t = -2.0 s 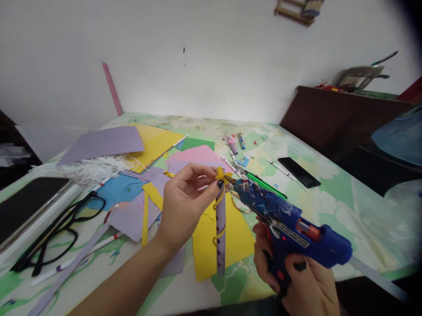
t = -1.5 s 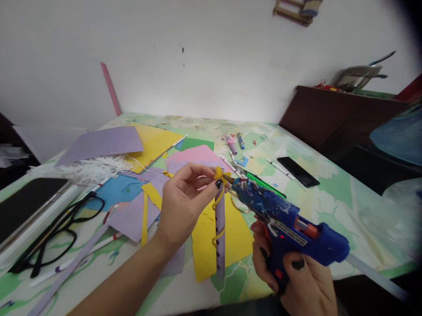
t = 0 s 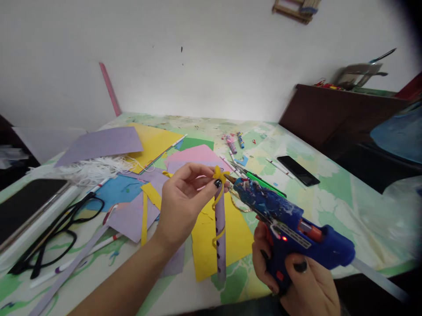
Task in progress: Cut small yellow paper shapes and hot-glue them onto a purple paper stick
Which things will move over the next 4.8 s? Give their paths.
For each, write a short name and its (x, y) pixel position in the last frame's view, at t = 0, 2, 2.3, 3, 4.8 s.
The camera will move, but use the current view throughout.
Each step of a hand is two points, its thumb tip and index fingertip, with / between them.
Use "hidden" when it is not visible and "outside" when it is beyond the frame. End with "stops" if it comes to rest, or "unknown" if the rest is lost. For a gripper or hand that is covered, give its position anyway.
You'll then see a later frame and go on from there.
blue hot glue gun: (291, 229) hidden hidden (293, 238) (319, 249)
purple paper stick with yellow star: (220, 221) (210, 201) (210, 196) (210, 199) (206, 213)
left hand: (221, 182)/(214, 176) (216, 187)/(220, 187) (218, 189)/(224, 188) (218, 188)/(226, 190) (219, 184)/(219, 185)

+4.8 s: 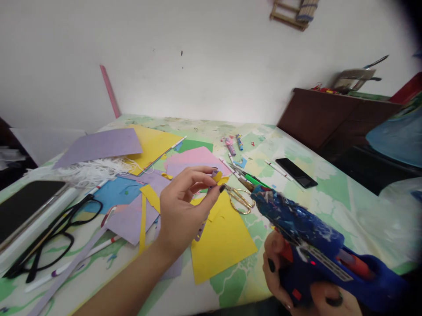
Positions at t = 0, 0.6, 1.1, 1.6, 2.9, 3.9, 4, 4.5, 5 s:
blue hot glue gun: (316, 250) (339, 247) hidden hidden (333, 224) stops
left hand: (218, 186)/(218, 186) (212, 179)/(206, 183) (213, 178)/(204, 180) (215, 178)/(204, 177) (222, 184)/(214, 180) (222, 186)/(215, 184) (222, 186)/(215, 185) (222, 188)/(219, 184) (222, 189)/(219, 184)
right hand: (306, 280)/(279, 244) (374, 258)/(309, 238) unknown

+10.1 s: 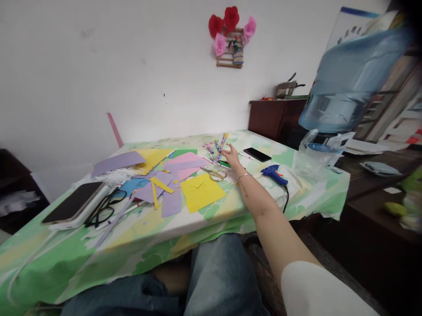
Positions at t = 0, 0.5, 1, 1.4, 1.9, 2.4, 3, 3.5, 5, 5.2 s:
purple paper stick with yellow star: hidden (215, 145) (206, 147) (202, 155) (192, 153) stops
small yellow paper piece: (197, 183) (197, 183) (197, 183) (197, 183) (197, 183) (197, 183) (198, 171) (190, 160) stops

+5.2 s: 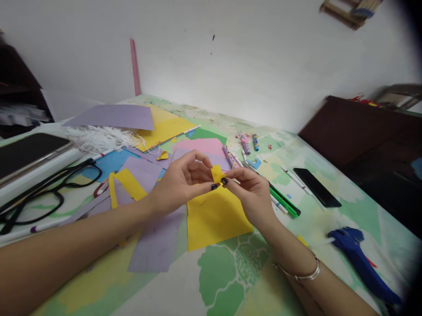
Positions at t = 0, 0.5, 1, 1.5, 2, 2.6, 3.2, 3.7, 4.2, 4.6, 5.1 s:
small yellow paper piece: (217, 174) (217, 175) (216, 175) (216, 175) (216, 176) (216, 176) (216, 184) (217, 182) (215, 186) (217, 181) (203, 166)
gold-handled scissors: (251, 212) (251, 212) (251, 212) (251, 212) (251, 212) (251, 212) (251, 212) hidden hidden hidden (250, 202)
left hand: (220, 186)/(210, 169) (220, 188)/(213, 171) (217, 185)/(213, 165) (219, 185)/(212, 169) (217, 184)/(213, 176) (217, 183)/(213, 178) (210, 194)/(213, 186) (214, 191)/(211, 179) (214, 192)/(222, 184) (215, 183)/(213, 184) (206, 166)/(206, 167)
right hand: (223, 179)/(225, 179) (221, 180)/(225, 179) (221, 180)/(225, 179) (220, 182)/(224, 178) (220, 184)/(224, 178) (219, 184)/(223, 178) (217, 193)/(214, 182) (220, 191)/(218, 173) (223, 193)/(223, 178) (229, 184)/(226, 173) (250, 204)/(247, 193)

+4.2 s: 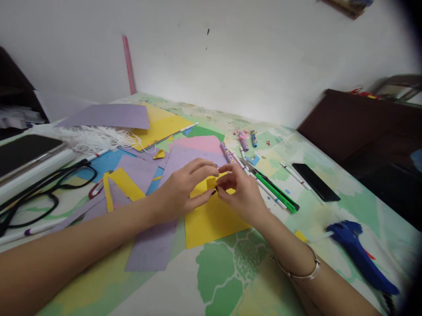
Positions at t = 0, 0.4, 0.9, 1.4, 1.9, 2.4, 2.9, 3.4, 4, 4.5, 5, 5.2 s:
purple paper stick with yellow star: (227, 153) (227, 153) (227, 153) (228, 117) (169, 143) stops
small yellow paper piece: (212, 183) (214, 178) (199, 164) (195, 160) (193, 155) (196, 155) (196, 156) (201, 160) (206, 164) (206, 163) stops
gold-handled scissors: hidden hidden (248, 199) (250, 172) (243, 175) (221, 194) (220, 194) (222, 193) (224, 192) (227, 192) stops
short wide purple paper strip: hidden (203, 157) (203, 157) (206, 140) (155, 151) stops
left hand: (211, 189)/(218, 181) (211, 180)/(209, 182) (202, 163)/(202, 165) (199, 160)/(196, 159) (193, 153)/(192, 154) (195, 156)/(196, 156) (194, 155)/(195, 155) (200, 160)/(191, 157) (207, 167)/(203, 162) (206, 166)/(202, 162) (202, 162)/(199, 158) (203, 163)/(201, 159)
right hand: (220, 191)/(220, 175) (226, 181)/(223, 170) (249, 200)/(245, 190) (241, 172)/(242, 170) (243, 159)/(231, 179) (225, 178)/(209, 203) (225, 178)/(209, 204) (227, 178)/(207, 200) (233, 179)/(209, 197) (247, 179)/(213, 200) stops

